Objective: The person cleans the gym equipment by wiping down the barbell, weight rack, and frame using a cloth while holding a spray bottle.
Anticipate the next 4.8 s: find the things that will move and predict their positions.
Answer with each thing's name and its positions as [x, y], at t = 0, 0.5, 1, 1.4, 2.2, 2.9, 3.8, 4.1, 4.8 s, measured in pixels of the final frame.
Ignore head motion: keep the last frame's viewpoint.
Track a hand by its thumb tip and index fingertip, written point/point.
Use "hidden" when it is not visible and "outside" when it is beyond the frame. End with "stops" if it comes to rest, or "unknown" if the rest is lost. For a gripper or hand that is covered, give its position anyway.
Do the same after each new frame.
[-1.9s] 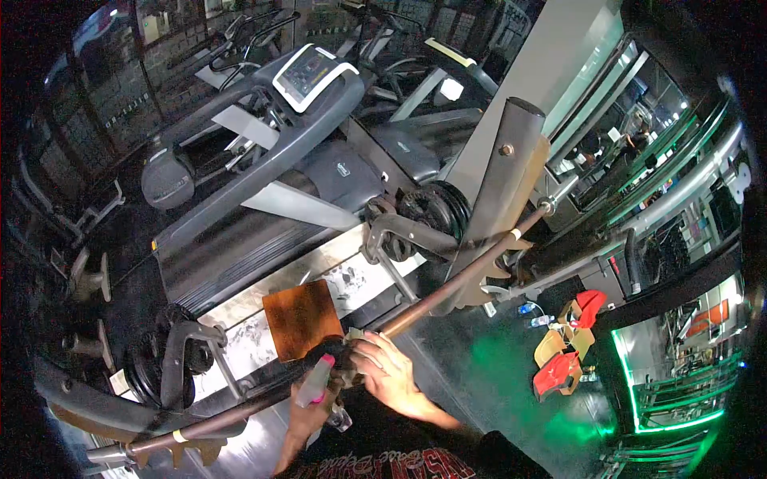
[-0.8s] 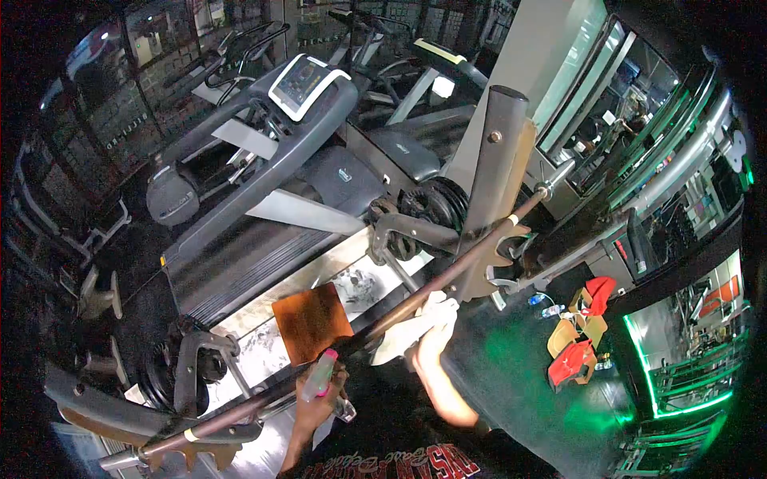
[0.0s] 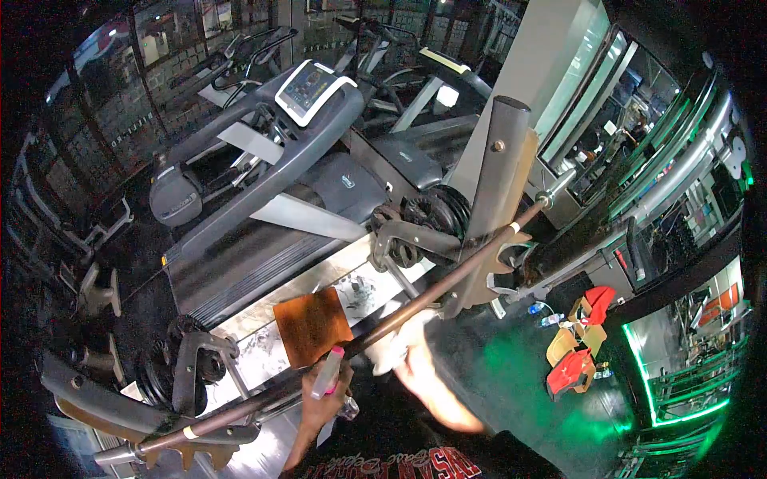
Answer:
white cleaning cloth: [393, 342] [434, 296] [422, 301] [402, 309] [405, 333] [444, 324] [449, 284] [426, 348] [486, 338]
clear spray bottle with pink nozzle: [331, 380] [326, 385] [330, 395] [323, 383] [323, 383] [356, 378] [374, 370] [380, 360] [407, 351]
left hand: [351, 372]/[347, 371] [345, 379]/[341, 374] [346, 387]/[346, 382] [338, 380]/[335, 375] [338, 377]/[335, 371] [369, 371]/[368, 364] [398, 368]/[393, 358] [383, 360]/[383, 347] [421, 360]/[427, 350]
right hand: [408, 331]/[398, 328] [440, 306]/[439, 298] [432, 296]/[432, 289] [407, 314]/[399, 302] [411, 319]/[400, 314] [463, 301]/[459, 293] [441, 300]/[437, 293] [447, 335]/[447, 323] [501, 336]/[504, 327]

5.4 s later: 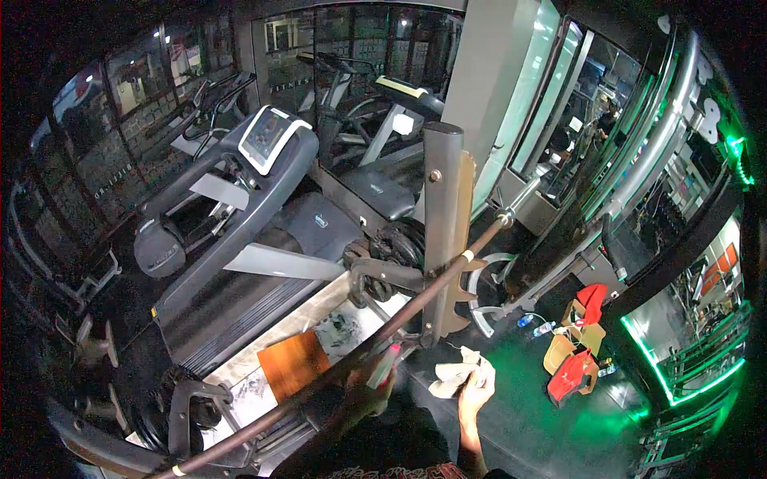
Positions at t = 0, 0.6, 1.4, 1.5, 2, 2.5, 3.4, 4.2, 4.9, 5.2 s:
white cleaning cloth: [453, 375] [466, 296] [412, 338] [433, 302] [374, 342] [442, 282] [433, 283] [459, 260] [456, 278] [413, 343]
clear spray bottle with pink nozzle: [382, 371] [375, 382] [330, 407] [328, 411] [325, 415] [320, 412] [329, 417] [418, 420] [438, 428] [443, 432]
left hand: [391, 376]/[388, 364] [390, 383]/[389, 374] [344, 406]/[348, 405] [343, 409]/[348, 407] [342, 414]/[348, 416] [329, 401]/[337, 407] [342, 418]/[342, 409] [425, 413]/[426, 405] [443, 418]/[437, 404] [448, 424]/[441, 409]
right hand: [477, 369]/[480, 361] [485, 292]/[503, 278] [428, 307]/[425, 300] [443, 278]/[442, 272] [381, 354]/[373, 349] [458, 263]/[447, 265] [417, 289]/[412, 282] [451, 278]/[446, 269] [441, 284]/[437, 283] [430, 330]/[422, 322]

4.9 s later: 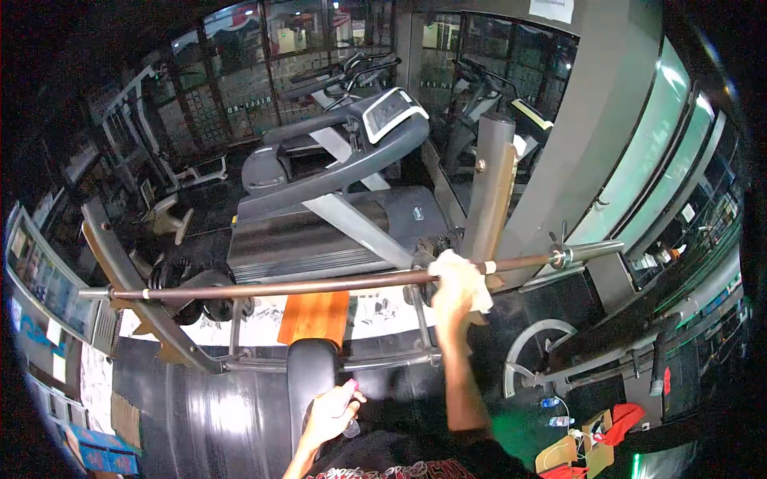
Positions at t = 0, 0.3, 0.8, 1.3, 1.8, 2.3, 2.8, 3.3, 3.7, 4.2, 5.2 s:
white cleaning cloth: [461, 278] [373, 305] [470, 276] [453, 258] [344, 291] [389, 263] [228, 303] [344, 262] [472, 263] [438, 313] [421, 307]
clear spray bottle with pink nozzle: [343, 406] [344, 414] [350, 423] [337, 426] [329, 427] [313, 429] [294, 435] [301, 430] [316, 420] [328, 407] [336, 358]
left hand: [357, 403]/[359, 383] [358, 413]/[360, 391] [364, 424]/[370, 408] [350, 427]/[357, 412] [342, 429]/[345, 408] [327, 430]/[326, 408] [306, 429]/[306, 419] [314, 425]/[314, 416] [331, 421]/[332, 410] [341, 408]/[344, 392] [351, 362]/[355, 354]
right hand: [442, 275]/[439, 272] [398, 306]/[393, 291] [470, 288]/[469, 277] [454, 258]/[454, 245] [343, 303]/[335, 295] [388, 275]/[385, 261] [215, 320]/[209, 315] [365, 256]/[361, 239] [469, 257]/[473, 243] [470, 296]/[469, 291] [435, 303]/[441, 288]

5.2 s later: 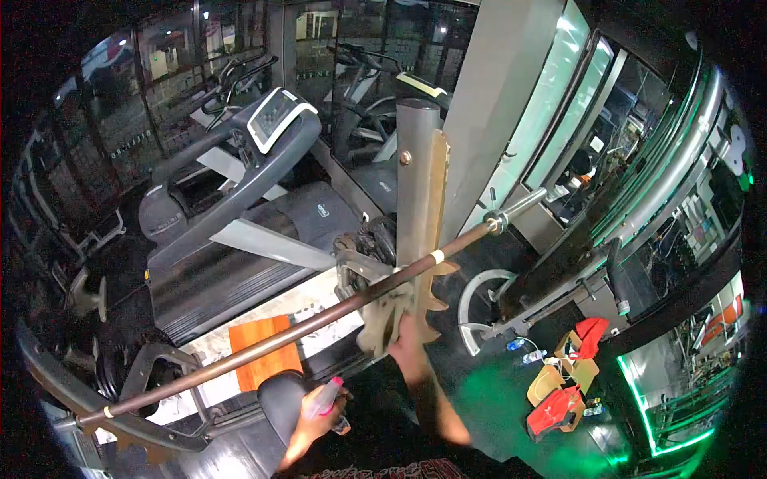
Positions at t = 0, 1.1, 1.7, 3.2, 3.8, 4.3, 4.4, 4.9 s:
white cleaning cloth: [386, 320] [415, 258] [410, 269] [378, 328] [362, 309] [407, 264] [416, 283] [418, 284]
clear spray bottle with pink nozzle: [327, 402] [324, 379] [330, 379] [340, 391] [360, 398] [408, 395] [412, 395] [426, 381]
left hand: [343, 400]/[343, 391] [341, 379]/[340, 368] [346, 381]/[347, 370] [355, 385]/[358, 379] [370, 389]/[369, 382] [417, 383]/[418, 379] [418, 384]/[418, 379] [437, 367]/[427, 359]
right hand: [400, 312]/[396, 293] [410, 272]/[403, 260] [404, 285]/[401, 274] [402, 302]/[405, 286] [347, 326]/[338, 312] [391, 278]/[388, 269] [373, 293]/[368, 288] [407, 260]/[402, 253]

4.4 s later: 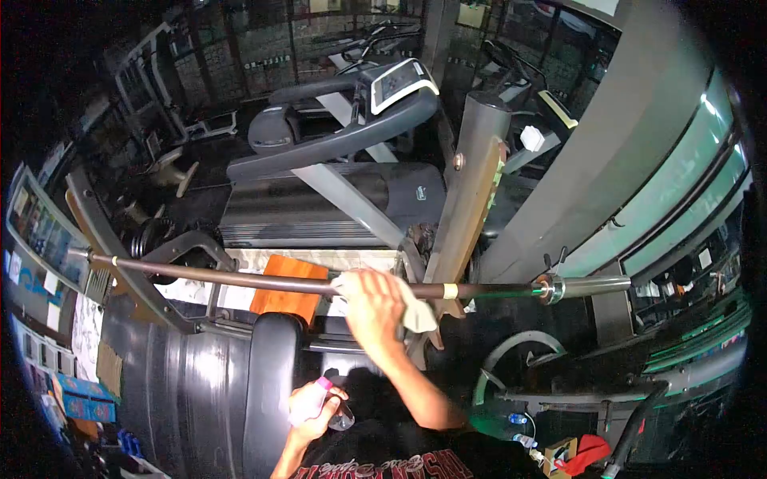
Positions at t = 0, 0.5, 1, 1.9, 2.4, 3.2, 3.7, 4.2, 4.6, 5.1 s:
white cleaning cloth: [405, 304] [404, 307] [425, 329] [520, 311] [498, 139] [444, 223] [469, 106] [452, 213] [421, 259] [472, 135]
clear spray bottle with pink nozzle: [321, 402] [343, 401] [360, 342] [384, 267] [384, 261] [334, 312] [332, 319] [320, 316] [332, 321] [336, 322]
left hand: [336, 397]/[339, 394] [365, 397]/[361, 384] [390, 348]/[371, 312] [405, 269]/[405, 257] [404, 261]/[403, 255] [356, 317]/[356, 306] [356, 322]/[356, 313] [340, 322]/[339, 312] [352, 329]/[353, 316] [360, 330]/[360, 319]
right hand: [354, 288]/[352, 280] [409, 275]/[406, 265] [455, 302]/[454, 286] [558, 314]/[565, 301] [460, 128]/[463, 105] [461, 200]/[455, 186] [440, 127]/[455, 117] [425, 230]/[436, 224] [414, 251]/[412, 248] [473, 86]/[480, 85]

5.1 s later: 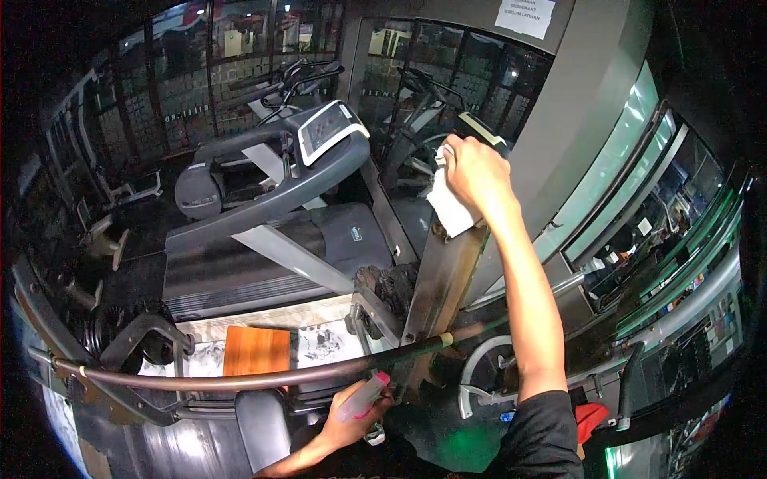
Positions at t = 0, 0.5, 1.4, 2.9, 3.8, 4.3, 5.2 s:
white cleaning cloth: [451, 201] [473, 173] [479, 292] [455, 301] [462, 326] [507, 352] [474, 328]
clear spray bottle with pink nozzle: [364, 401] [372, 404] [425, 402] [424, 422] [423, 419] [436, 404] [441, 410]
left hand: [390, 401]/[385, 392] [392, 405]/[390, 400] [439, 395]/[430, 379] [436, 407]/[431, 404] [434, 405]/[430, 402] [446, 395]/[442, 390] [451, 400]/[450, 396]
right hand: [451, 154]/[452, 150] [475, 152]/[461, 147] [499, 264]/[490, 262] [434, 330]/[426, 320] [459, 337]/[452, 328] [525, 320]/[516, 313] [483, 318]/[481, 308]

